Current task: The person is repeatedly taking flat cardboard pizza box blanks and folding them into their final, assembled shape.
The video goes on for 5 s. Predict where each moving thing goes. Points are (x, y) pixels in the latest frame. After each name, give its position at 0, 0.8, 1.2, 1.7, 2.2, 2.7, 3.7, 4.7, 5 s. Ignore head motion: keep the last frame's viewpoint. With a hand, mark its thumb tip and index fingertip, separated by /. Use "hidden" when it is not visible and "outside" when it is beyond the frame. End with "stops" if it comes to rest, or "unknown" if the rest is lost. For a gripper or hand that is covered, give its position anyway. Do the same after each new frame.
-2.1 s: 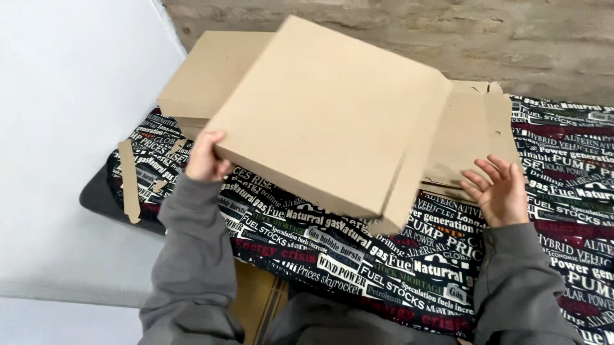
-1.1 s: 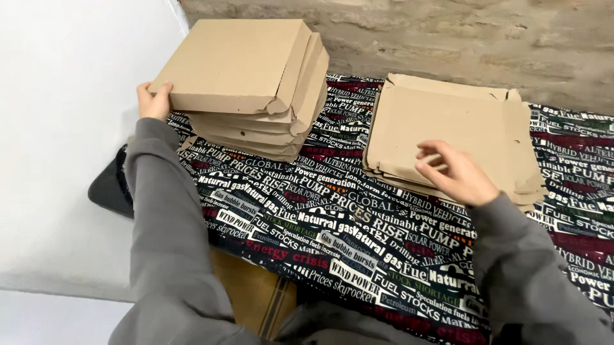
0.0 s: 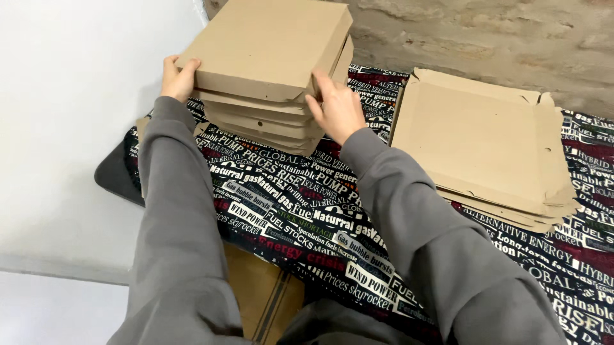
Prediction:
closed brown pizza box: (269, 46) (270, 44) (286, 46) stops
cardboard pizza box lid with hole: (482, 142) (482, 142) (482, 142) (482, 142) (494, 142) (502, 144) (496, 149) (489, 150) (490, 152)
left hand: (197, 59)/(181, 57) (199, 53)/(185, 55) (246, 39)/(227, 25) (399, 164)/(410, 157) (399, 170)/(409, 162) (410, 159)/(412, 158) (404, 172)/(406, 170) (405, 180)/(407, 177) (415, 187)/(416, 184)
right hand: (309, 96)/(314, 73) (326, 106)/(331, 61) (467, 161)/(467, 145) (474, 199)/(469, 190) (476, 185)/(478, 177) outside outside (477, 200)/(481, 199) (472, 202)/(475, 201)

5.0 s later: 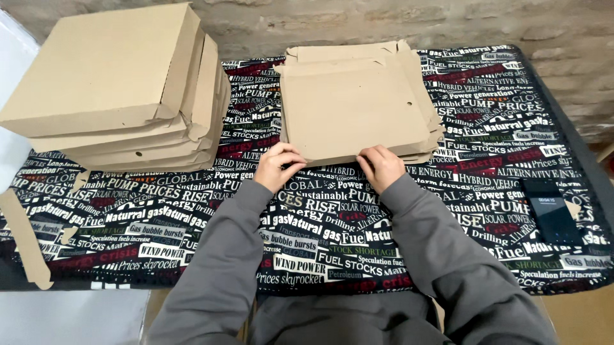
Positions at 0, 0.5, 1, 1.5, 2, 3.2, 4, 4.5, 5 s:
cardboard pizza box lid with hole: (353, 109) (349, 106) (315, 114) (314, 114) (322, 133) (338, 183) (344, 177) (342, 154) (337, 120)
left hand: (305, 163)/(304, 160) (280, 149)/(278, 144) (281, 153)/(288, 142) (290, 157)/(284, 145) (282, 171)/(283, 169) (251, 138)/(246, 128) (248, 145)/(250, 136) (268, 168)/(265, 138) (252, 133)/(240, 105)
right hand: (359, 158)/(362, 155) (386, 140)/(390, 126) (373, 168)/(362, 151) (375, 156)/(369, 151) (391, 137)/(405, 125) (393, 160)/(385, 139) (398, 152)/(399, 129) (410, 141)/(415, 123) (419, 120)/(410, 114)

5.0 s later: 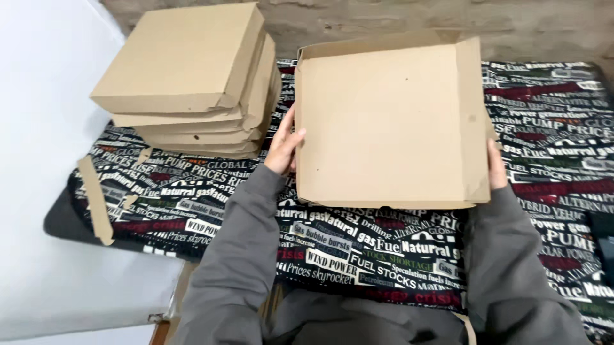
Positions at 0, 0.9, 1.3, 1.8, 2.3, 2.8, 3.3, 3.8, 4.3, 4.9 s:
cardboard pizza box lid with hole: (386, 125) (142, 59) (162, 51) stops
cardboard pizza box base tray: (409, 78) (409, 78) (409, 78) (409, 78) (420, 106) (397, 129) (397, 130) (383, 129) (375, 203) (374, 201)
left hand: (303, 128)/(294, 101) (128, 87)/(100, 117) (153, 89)/(118, 100) (323, 142)/(329, 132) (342, 129)/(343, 131) (383, 197)/(378, 194) (346, 157)/(352, 152) (343, 156)/(349, 152) (320, 242)/(337, 245) (318, 243)/(335, 247)
right hand: (475, 133)/(465, 126) (455, 150)/(442, 148) (450, 153)/(439, 149) (442, 158)/(441, 149) (446, 158)/(446, 147) (446, 157)/(468, 135) (447, 163)/(470, 139) (448, 165)/(457, 142) (462, 151)/(464, 148) (455, 151)/(448, 147)

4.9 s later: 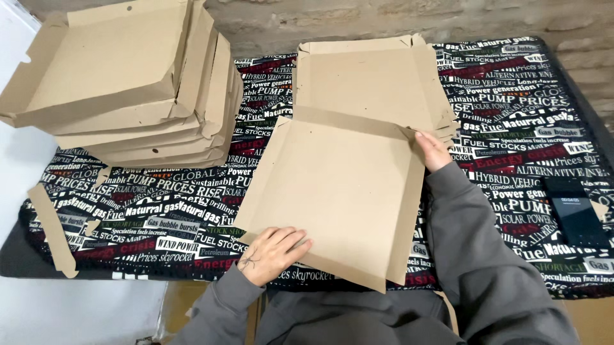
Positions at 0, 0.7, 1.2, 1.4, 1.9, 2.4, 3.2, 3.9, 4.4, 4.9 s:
cardboard pizza box lid with hole: (101, 59) (101, 59) (101, 59) (101, 59) (101, 59) (101, 59) (101, 59) (101, 59) (101, 63) (227, 69)
cardboard pizza box base tray: (334, 194) (336, 178) (333, 131) (339, 131) (342, 126) (341, 126) (342, 127) (336, 130) stops
left hand: (293, 241)/(309, 242) (316, 239)/(315, 237) (331, 188)/(330, 166) (299, 199)/(266, 148) (290, 177)/(280, 150) (291, 177)/(283, 153) (276, 174)/(275, 162) (201, 87)/(164, 63) (171, 70)/(165, 73) unknown
right hand: (417, 133)/(412, 129) (448, 121)/(431, 116) (400, 147)/(404, 128) (407, 145)/(407, 125) (400, 142)/(403, 128) (400, 142)/(403, 129) (403, 140)/(406, 132) (412, 137)/(412, 131) (414, 135)/(412, 129) (445, 124)/(454, 104)

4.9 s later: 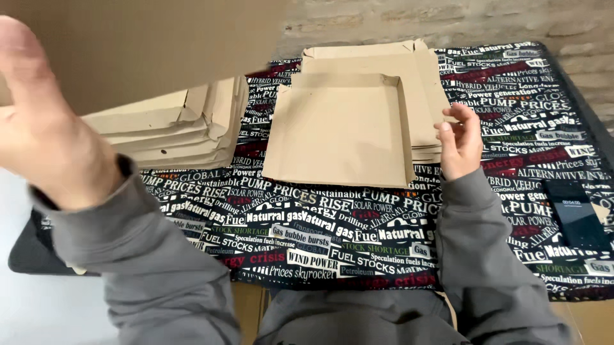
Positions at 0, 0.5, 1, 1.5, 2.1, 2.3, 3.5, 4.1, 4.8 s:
cardboard pizza box lid with hole: (234, 73) (366, 79) (367, 106) (347, 125) (341, 127) (343, 127) (331, 168) (323, 179) (333, 181)
cardboard pizza box base tray: (338, 130) (338, 130) (338, 130) (273, 135) (342, 190) (342, 187) hidden hidden hidden
right hand: (445, 126)/(453, 107) (461, 153)/(473, 134) (429, 153)/(429, 146) (403, 151)/(411, 149) (400, 146)/(407, 148) (399, 148)/(404, 148) (403, 201)/(401, 177) (398, 203)/(395, 180) (409, 198)/(406, 177)

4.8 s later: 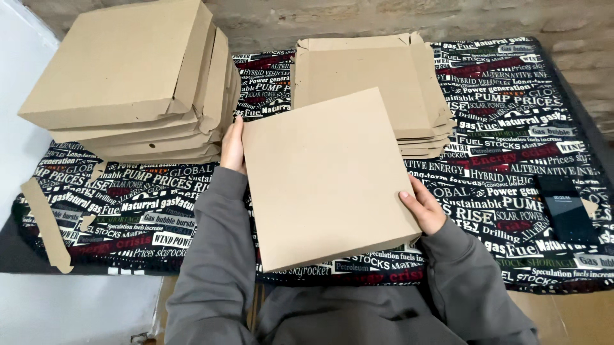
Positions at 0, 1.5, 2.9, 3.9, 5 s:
cardboard pizza box lid with hole: (328, 176) (324, 168) (330, 181) (333, 183) (146, 44)
left hand: (241, 118)/(249, 121) (252, 143)/(247, 128) (248, 142)/(237, 109) (246, 130)/(258, 129) outside
right hand: (403, 193)/(401, 172) (421, 207)/(413, 165) (418, 215)/(414, 178) (419, 206)/(422, 181) (245, 54)/(256, 37)

